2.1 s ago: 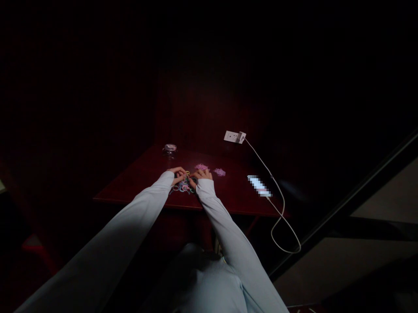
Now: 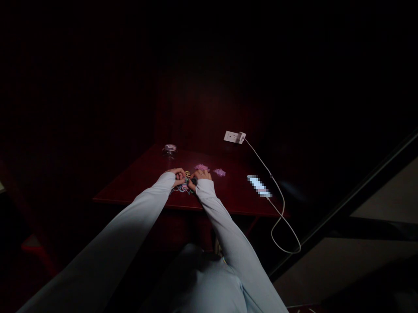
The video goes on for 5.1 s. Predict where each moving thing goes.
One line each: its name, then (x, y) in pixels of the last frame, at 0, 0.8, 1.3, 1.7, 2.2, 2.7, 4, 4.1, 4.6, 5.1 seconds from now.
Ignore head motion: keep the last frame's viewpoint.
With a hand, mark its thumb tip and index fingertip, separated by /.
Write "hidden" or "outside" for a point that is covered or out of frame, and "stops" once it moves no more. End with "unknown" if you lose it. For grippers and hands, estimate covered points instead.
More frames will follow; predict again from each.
right hand: (188, 181)/(190, 179) (188, 182)/(190, 179) (189, 182)/(191, 179) (190, 181)/(191, 179) (191, 181)/(191, 179) (192, 181)/(192, 179) (196, 180)/(196, 179) (196, 180)/(197, 179) (198, 179)/(198, 178) (189, 182)/(190, 180)

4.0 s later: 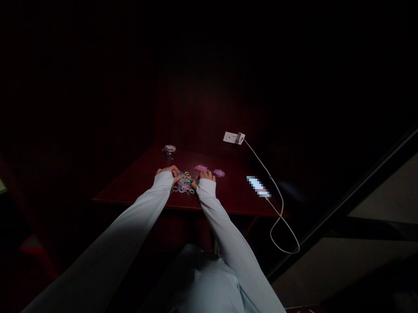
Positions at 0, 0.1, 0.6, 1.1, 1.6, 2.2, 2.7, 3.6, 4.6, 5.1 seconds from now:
small yellow rubber band: hidden hidden hidden (186, 181) (185, 180) (193, 177) (207, 177) hidden hidden hidden
left hand: (179, 177)/(178, 175) (179, 176)/(177, 175) (178, 176)/(177, 175) (183, 181)/(183, 179) (182, 180)/(182, 178) (183, 179)/(183, 176) (174, 170)/(175, 169) (166, 163)/(168, 164) (177, 182)/(173, 181) (175, 173)/(173, 177)
right hand: (196, 180)/(196, 179) (196, 180)/(196, 179) (197, 180)/(197, 179) (189, 182)/(190, 181) (185, 182)/(187, 180) (194, 176)/(194, 178) (211, 177)/(211, 178) (209, 174)/(208, 174) stops

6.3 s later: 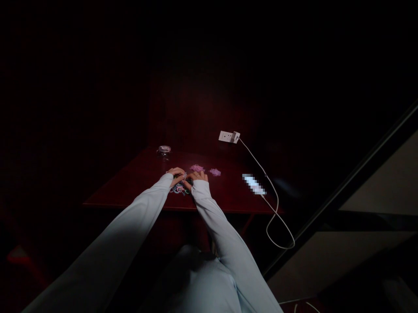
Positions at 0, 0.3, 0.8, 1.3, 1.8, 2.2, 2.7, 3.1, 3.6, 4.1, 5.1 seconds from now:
small yellow rubber band: (186, 176) (186, 175) (187, 175) (202, 176) hidden hidden hidden hidden hidden hidden hidden
right hand: (182, 180)/(185, 179) (183, 178)/(185, 179) (189, 176)/(189, 178) (204, 172)/(203, 177) (189, 180)/(190, 180) stops

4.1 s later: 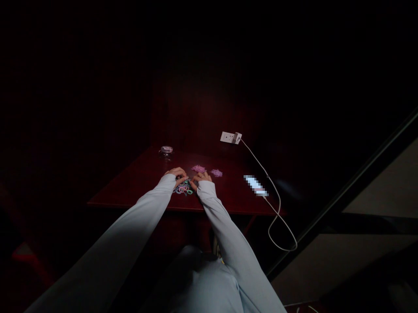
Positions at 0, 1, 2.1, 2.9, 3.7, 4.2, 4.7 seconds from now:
small yellow rubber band: (189, 178) (188, 178) (205, 177) hidden hidden hidden hidden
right hand: (190, 181)/(190, 183) (190, 179)/(191, 181) (208, 175)/(207, 179) (213, 175)/(209, 178) stops

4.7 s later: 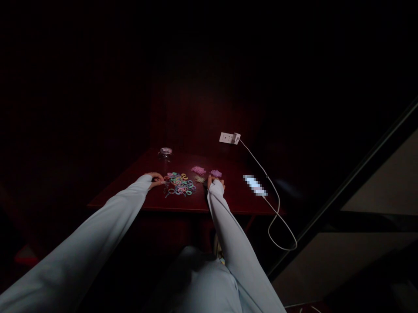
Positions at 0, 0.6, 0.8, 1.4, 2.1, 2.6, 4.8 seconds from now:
small purple rubber band: (165, 181) (169, 177) (181, 178) (188, 178) stops
left hand: (166, 182)/(162, 183) (171, 177)/(167, 178) (181, 177)/(177, 179) (188, 178)/(184, 179) stops
right hand: (210, 177)/(208, 178) (200, 176)/(197, 179) (190, 177)/(188, 178) (189, 177)/(187, 182) (189, 177)/(188, 180) (190, 175)/(189, 180) (190, 173)/(191, 183)

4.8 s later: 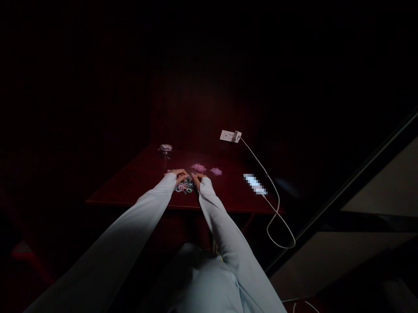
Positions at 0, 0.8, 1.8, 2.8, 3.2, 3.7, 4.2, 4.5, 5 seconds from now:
small purple rubber band: (190, 175) (190, 173) (206, 172) (214, 173) hidden hidden hidden hidden hidden
right hand: (191, 171)/(191, 181) (196, 174)/(195, 180) (206, 172)/(203, 176) (214, 170)/(212, 174) (207, 171)/(205, 177) (195, 175)/(194, 172) stops

